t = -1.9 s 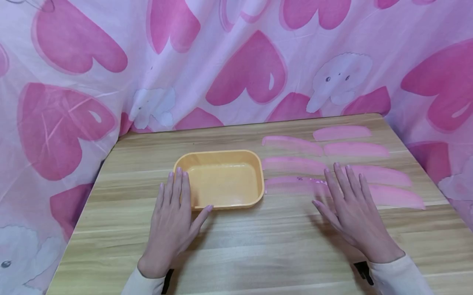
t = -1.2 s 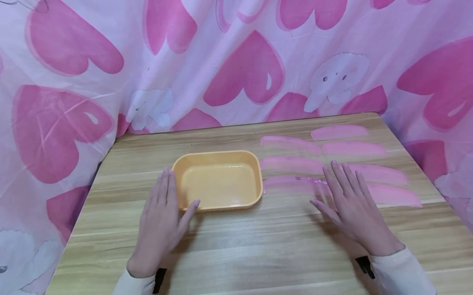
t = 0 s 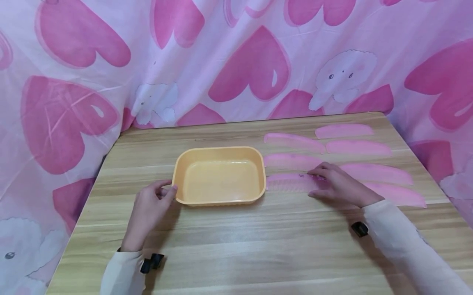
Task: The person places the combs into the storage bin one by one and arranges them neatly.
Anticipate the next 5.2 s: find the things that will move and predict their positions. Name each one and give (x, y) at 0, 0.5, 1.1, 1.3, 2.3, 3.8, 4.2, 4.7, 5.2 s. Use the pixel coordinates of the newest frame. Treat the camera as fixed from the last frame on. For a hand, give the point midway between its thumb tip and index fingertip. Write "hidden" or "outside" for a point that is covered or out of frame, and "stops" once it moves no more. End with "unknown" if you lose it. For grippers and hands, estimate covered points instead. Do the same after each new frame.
pink comb with floral print: (298, 181) (298, 181) (300, 180) (304, 177) (269, 154) (219, 171) (220, 178) stops
right hand: (310, 186) (311, 186) (316, 185) (320, 182) (288, 157) (233, 173) (232, 179) (231, 182) (232, 178)

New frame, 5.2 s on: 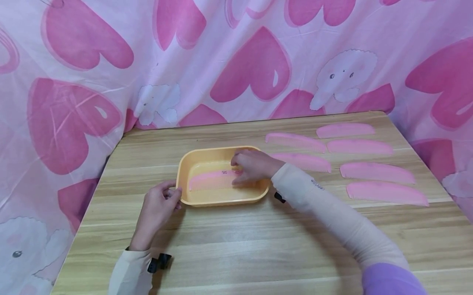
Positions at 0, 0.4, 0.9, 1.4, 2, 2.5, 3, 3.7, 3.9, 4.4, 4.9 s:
orange plastic storage bin: (222, 176) (223, 177) (223, 176) (223, 176) (223, 176) (223, 176) (223, 176) (223, 176) (223, 176) (232, 176) (239, 175)
pink plastic comb: (299, 161) (299, 161) (299, 161) (299, 161) (298, 162) (297, 161) (298, 162) (297, 154) (296, 150) (292, 147) (270, 148)
left hand: (180, 187) (180, 187) (180, 187) (180, 188) (180, 187) (180, 187) (180, 187) (180, 187) (180, 188) (189, 186) (196, 183)
right hand: (234, 177) (247, 162) (280, 155) (301, 158) (305, 162) (305, 163) (306, 163) (308, 157) (308, 154) (304, 150) (283, 150)

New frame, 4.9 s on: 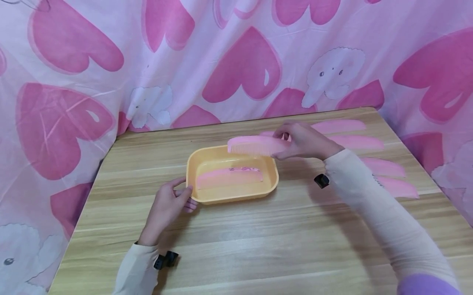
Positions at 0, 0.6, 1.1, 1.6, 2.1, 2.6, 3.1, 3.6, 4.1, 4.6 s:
pink plastic comb: (259, 146) (238, 156) (233, 169) (233, 175) stops
pink plastic comb: (395, 188) (395, 188) (395, 188) (395, 188) (395, 188) (395, 188) (395, 188) (395, 188) (371, 182) (370, 182)
right hand: (275, 148) (252, 159) (244, 170) (243, 175) (242, 175) (263, 157) (314, 153) (366, 174) (381, 186) (379, 187)

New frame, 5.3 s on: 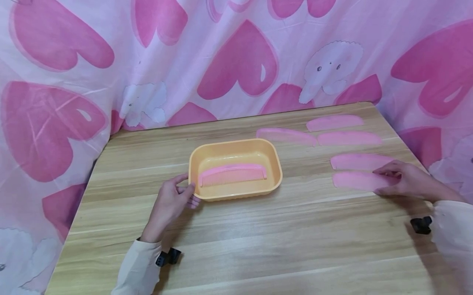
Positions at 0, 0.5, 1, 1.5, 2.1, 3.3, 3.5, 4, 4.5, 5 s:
pink plastic comb: (370, 182) (360, 180) (346, 172) (328, 158) (297, 145) (236, 154) (233, 160) (232, 170) stops
right hand: (379, 183) (369, 185) (357, 177) (341, 161) (310, 146) (249, 155) (244, 160) (240, 170) stops

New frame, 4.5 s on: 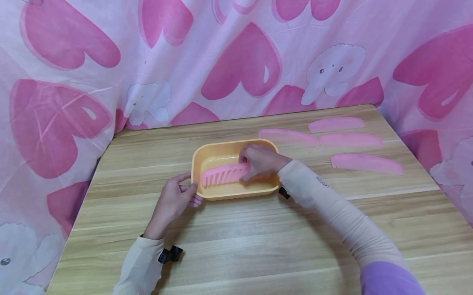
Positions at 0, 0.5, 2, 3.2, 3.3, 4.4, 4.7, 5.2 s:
pink plastic comb: (367, 163) (367, 163) (367, 163) (362, 161) (362, 161) (360, 163) (357, 162) (351, 161)
right hand: (242, 173) (242, 169) (333, 148) (370, 164) (370, 164) (370, 168) (368, 169) (361, 165)

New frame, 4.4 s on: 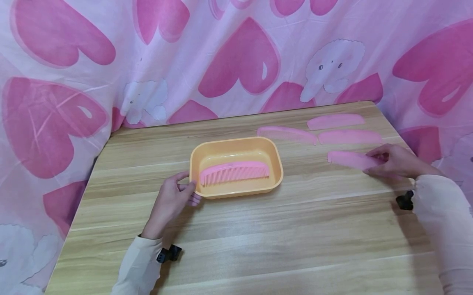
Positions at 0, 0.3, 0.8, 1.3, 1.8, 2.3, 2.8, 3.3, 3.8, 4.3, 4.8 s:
pink plastic comb: (360, 161) (357, 160) (350, 158) (334, 149) (314, 142) (289, 141) (259, 147) (239, 158) (234, 168) stops
right hand: (369, 166) (367, 166) (360, 163) (346, 154) (326, 146) (299, 144) (270, 147) (249, 159) (241, 168) (241, 172) (243, 164)

